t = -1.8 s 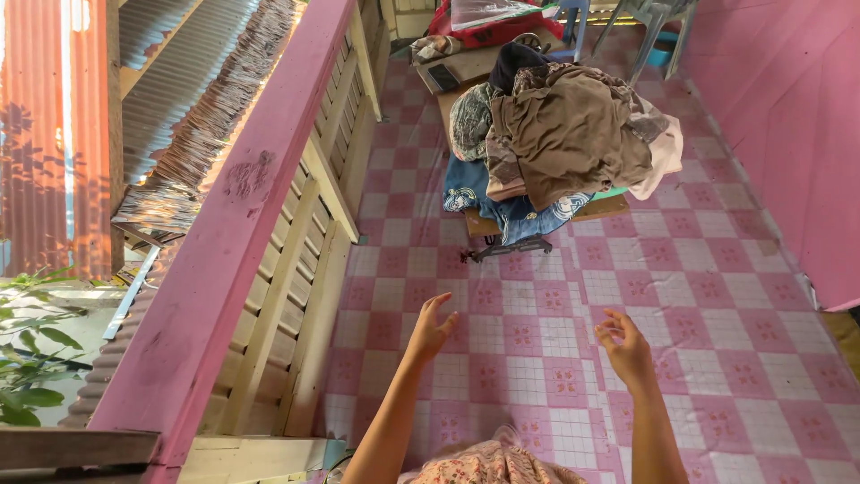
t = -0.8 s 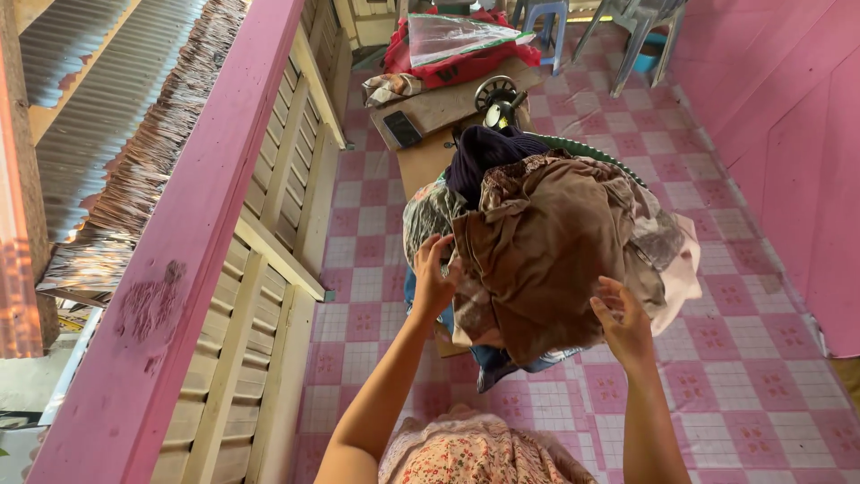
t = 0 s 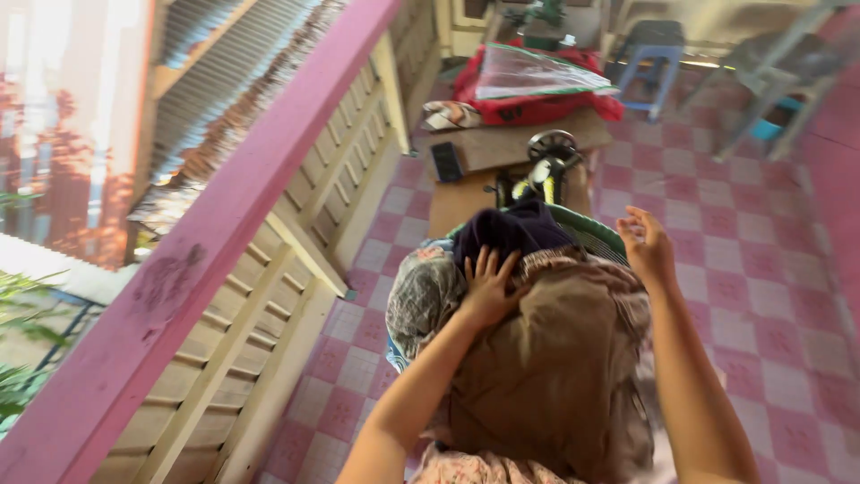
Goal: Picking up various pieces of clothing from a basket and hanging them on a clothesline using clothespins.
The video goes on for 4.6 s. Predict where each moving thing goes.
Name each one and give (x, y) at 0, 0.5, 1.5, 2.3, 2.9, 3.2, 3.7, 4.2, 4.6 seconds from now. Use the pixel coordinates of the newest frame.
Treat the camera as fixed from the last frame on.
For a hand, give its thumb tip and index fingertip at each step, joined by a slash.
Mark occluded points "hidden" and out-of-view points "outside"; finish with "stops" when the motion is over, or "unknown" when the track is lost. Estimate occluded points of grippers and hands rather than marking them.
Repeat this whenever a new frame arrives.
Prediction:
plain brown garment: (548, 370) (551, 300) (567, 316) (572, 355) (570, 356) (575, 350) (632, 250) (590, 344) (567, 336)
beige and brown patterned shorts: hidden hidden hidden hidden (665, 362) (688, 361) (674, 175) (596, 308) (559, 287)
left hand: (530, 288)/(516, 249) (518, 277)/(517, 249) (528, 278)/(493, 222) (511, 319)/(497, 303) (489, 308)/(483, 307) (478, 291)/(475, 281) (506, 190)/(505, 158) (488, 337)/(495, 303) (472, 270)/(486, 264)
right hand: (618, 220)/(628, 206) (559, 236)/(563, 235) (602, 220)/(594, 217) (591, 241)/(616, 231) (601, 311)/(602, 281) (674, 279)/(653, 250) (824, 190)/(804, 187) (641, 300)/(642, 287) (574, 328)/(568, 273)

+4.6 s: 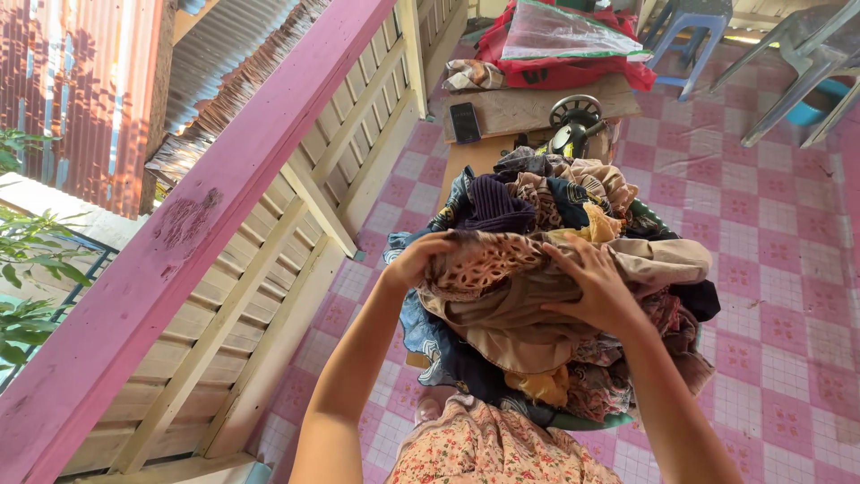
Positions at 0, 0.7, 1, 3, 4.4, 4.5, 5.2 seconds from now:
plain brown garment: (524, 312) (598, 308) (651, 287) (537, 318) stops
beige and brown patterned shorts: (524, 262) (498, 253) (509, 259) (535, 122) (536, 294) (533, 291) (491, 277)
left hand: (448, 244)/(462, 239) (388, 232)/(391, 218) (400, 241)/(392, 217) (365, 139)/(387, 92) (409, 256)/(409, 230) (411, 258)/(416, 238) (351, 248)/(347, 223)
right hand: (544, 306)/(542, 251) (698, 252)/(697, 253) (696, 209)/(703, 195) unknown

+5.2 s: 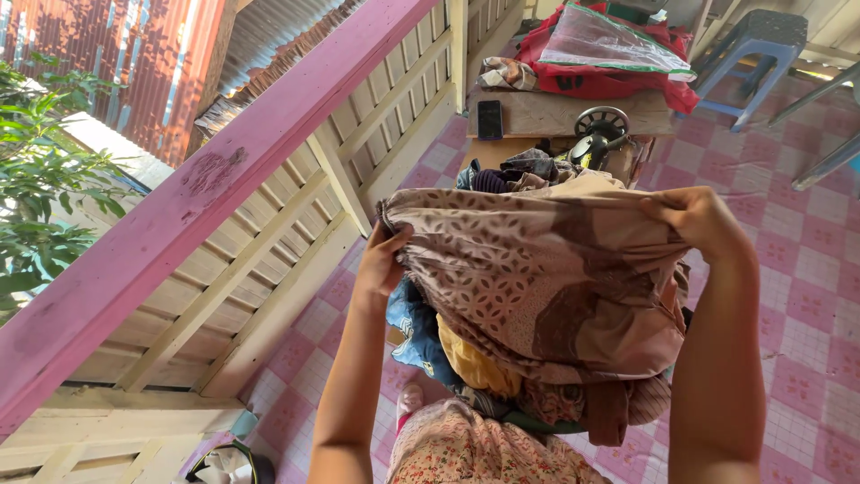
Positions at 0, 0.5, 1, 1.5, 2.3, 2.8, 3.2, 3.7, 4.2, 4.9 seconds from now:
beige and brown patterned shorts: (537, 280) (538, 281) (523, 286) (419, 303) outside outside outside outside outside outside
left hand: (408, 229)/(407, 204) (413, 265)/(398, 248) (411, 275)/(428, 269) (229, 334)/(254, 291) outside outside outside outside outside outside
right hand: (638, 216)/(634, 211) (605, 223)/(625, 216) (588, 223)/(605, 221) (530, 188)/(520, 179) (270, 376)/(217, 337) (148, 441)/(94, 458) outside outside outside outside

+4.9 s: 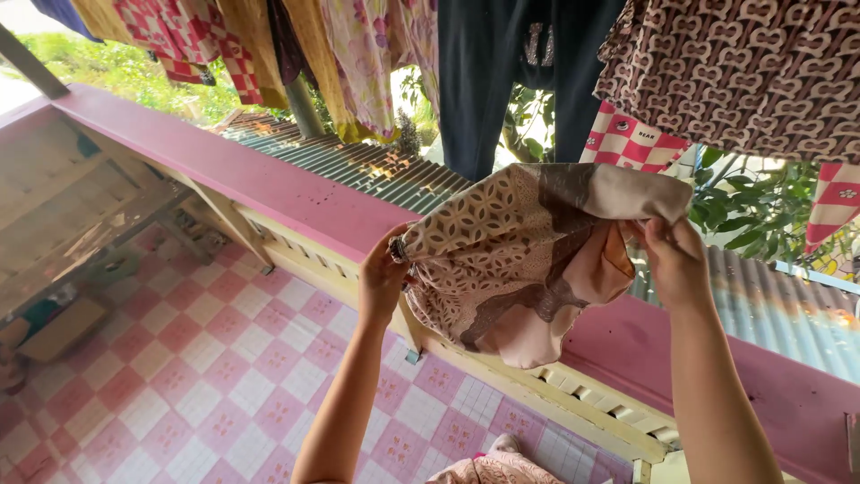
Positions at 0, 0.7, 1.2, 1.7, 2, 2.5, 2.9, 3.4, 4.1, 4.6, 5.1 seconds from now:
beige and brown patterned shorts: (524, 255) (544, 119) (511, 15) (544, 33) (543, 83) (428, 87) (428, 87) (428, 87) hidden hidden hidden
left hand: (408, 260)/(404, 226) (441, 94)/(427, 43) outside outside outside/(504, 7) (471, 38)/outside (518, 271)/(529, 233) (518, 321)/(529, 306) outside outside outside
right hand: (657, 218)/(647, 202) (639, 136)/(698, 44) unknown

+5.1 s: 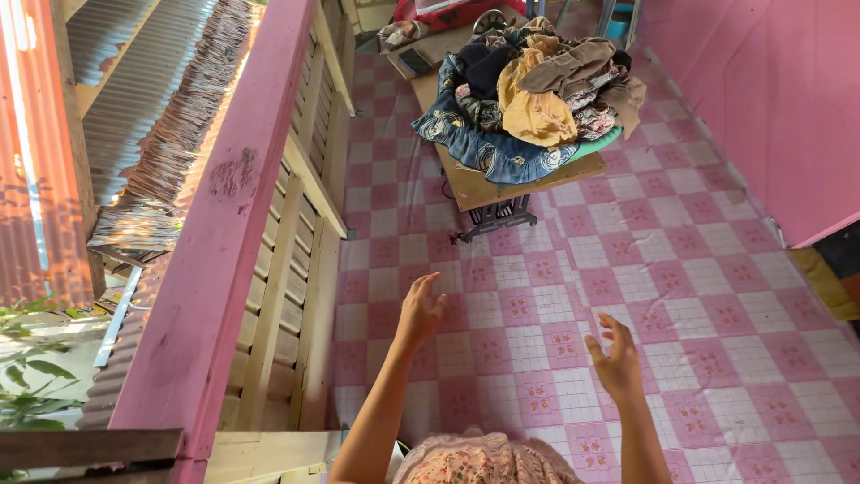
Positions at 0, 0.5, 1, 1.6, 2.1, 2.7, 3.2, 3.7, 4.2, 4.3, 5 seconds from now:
yellow printed shirt: (535, 108) (535, 108) (535, 108) (515, 113) (492, 91) (484, 102) outside outside (497, 75) (494, 79) outside
left hand: (443, 296)/(436, 273) (475, 210)/(469, 188) (492, 166)/(478, 146) (468, 149)/(469, 139) (410, 129)/(407, 130) (432, 167)/(431, 166) outside outside (458, 176)/(434, 155) (453, 176)/(441, 167) (337, 49)/(340, 40)
right hand: (585, 337)/(598, 311) (613, 246)/(626, 231) (577, 177)/(582, 162) (536, 132)/(539, 104) (565, 103)/(557, 78) (526, 115)/(512, 110) outside outside (511, 125)/(518, 123) (510, 141)/(512, 124) outside

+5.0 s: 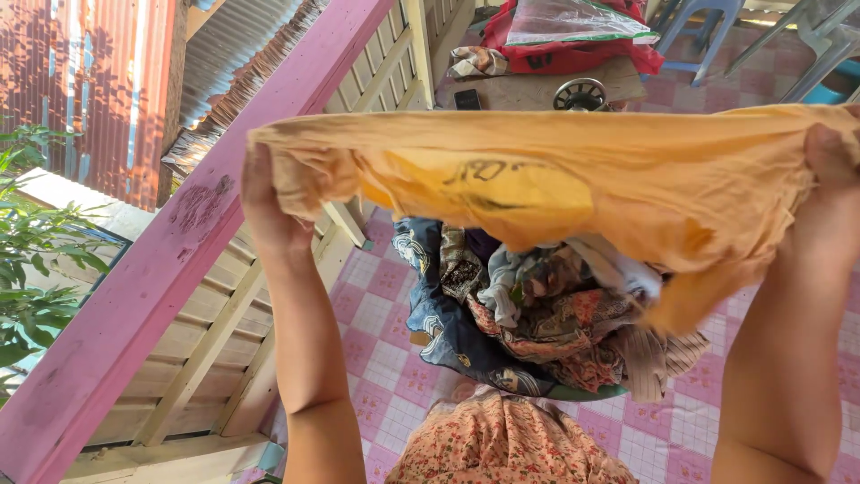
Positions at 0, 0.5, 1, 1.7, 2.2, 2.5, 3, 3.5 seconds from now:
yellow printed shirt: (551, 181) (533, 228) (520, 224) (457, 303) outside outside outside outside
left hand: (266, 146)/(286, 126) (421, 241)/(420, 223) (429, 241)/(434, 222) (288, 436)/(274, 421) outside outside outside outside
right hand: (798, 140)/(821, 126) (609, 228)/(611, 218) (597, 232)/(593, 222) (524, 298)/(499, 281) (346, 358)/(311, 367) (240, 445)/(203, 459) outside outside

